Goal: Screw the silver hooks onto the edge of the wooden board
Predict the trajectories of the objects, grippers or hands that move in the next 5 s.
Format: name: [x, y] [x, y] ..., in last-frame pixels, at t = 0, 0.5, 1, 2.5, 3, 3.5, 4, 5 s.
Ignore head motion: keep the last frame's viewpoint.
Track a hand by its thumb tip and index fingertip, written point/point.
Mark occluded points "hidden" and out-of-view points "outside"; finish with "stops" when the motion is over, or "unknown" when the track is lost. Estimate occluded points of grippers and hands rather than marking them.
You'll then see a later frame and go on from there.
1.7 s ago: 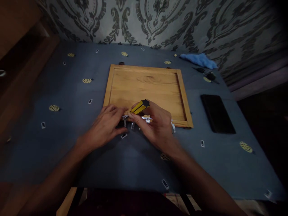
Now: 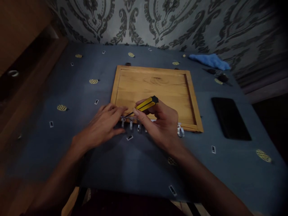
yellow and black screwdriver: [142, 107] [137, 107] [141, 109] [136, 110] [133, 106] [126, 106] [120, 106] [124, 106]
left hand: [124, 129]/[127, 113] [124, 128]/[128, 113] [123, 129]/[127, 113] [124, 129]/[128, 113] [117, 129]/[121, 112] [117, 127]/[120, 116] stops
right hand: [134, 109]/[138, 111] [128, 111]/[133, 113] [132, 111]/[137, 115] [128, 113]/[133, 115] [124, 109]/[129, 111] [118, 109]/[124, 112] [113, 111]/[119, 112] [116, 109]/[125, 114]

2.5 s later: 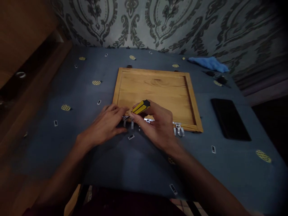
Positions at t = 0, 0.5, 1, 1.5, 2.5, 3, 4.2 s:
yellow and black screwdriver: [138, 109] [135, 105] [129, 106] [124, 105] [127, 105] [127, 106] [123, 108]
left hand: [126, 128]/[130, 113] [119, 128]/[123, 112] [119, 127]/[122, 115] [120, 127]/[122, 115] [120, 126]/[121, 115] stops
right hand: [130, 112]/[135, 115] [126, 109]/[131, 110] [121, 109]/[126, 111] [117, 110]/[121, 111] [119, 108]/[127, 113] [119, 109]/[126, 114] [116, 110]/[125, 116]

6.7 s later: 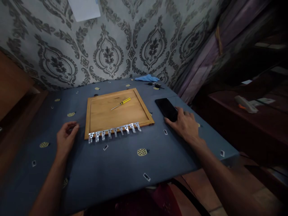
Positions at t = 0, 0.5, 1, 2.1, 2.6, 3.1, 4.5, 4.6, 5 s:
black smartphone: [167, 109] [178, 149] [137, 164] outside outside outside hidden outside hidden
left hand: [80, 124]/[76, 123] [148, 179]/[142, 151] unknown
right hand: [166, 117]/[176, 108] [187, 162]/[176, 151] [138, 192]/[148, 163] outside outside unknown

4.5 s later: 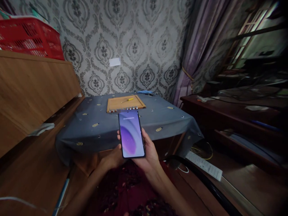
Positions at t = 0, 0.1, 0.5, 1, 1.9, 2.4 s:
black smartphone: [131, 134] [133, 134] [136, 134] [151, 129] [140, 133] [136, 137]
left hand: [130, 144]/[129, 139] [135, 150]/[134, 144] [132, 149]/[137, 153] [122, 140]/[125, 138] [133, 161]/[138, 156] [136, 158]/[129, 141]
right hand: [139, 127]/[125, 126] [141, 127]/[126, 126] [143, 126]/[128, 126] [159, 122]/[144, 120] [148, 126]/[131, 127] [142, 130]/[134, 130]

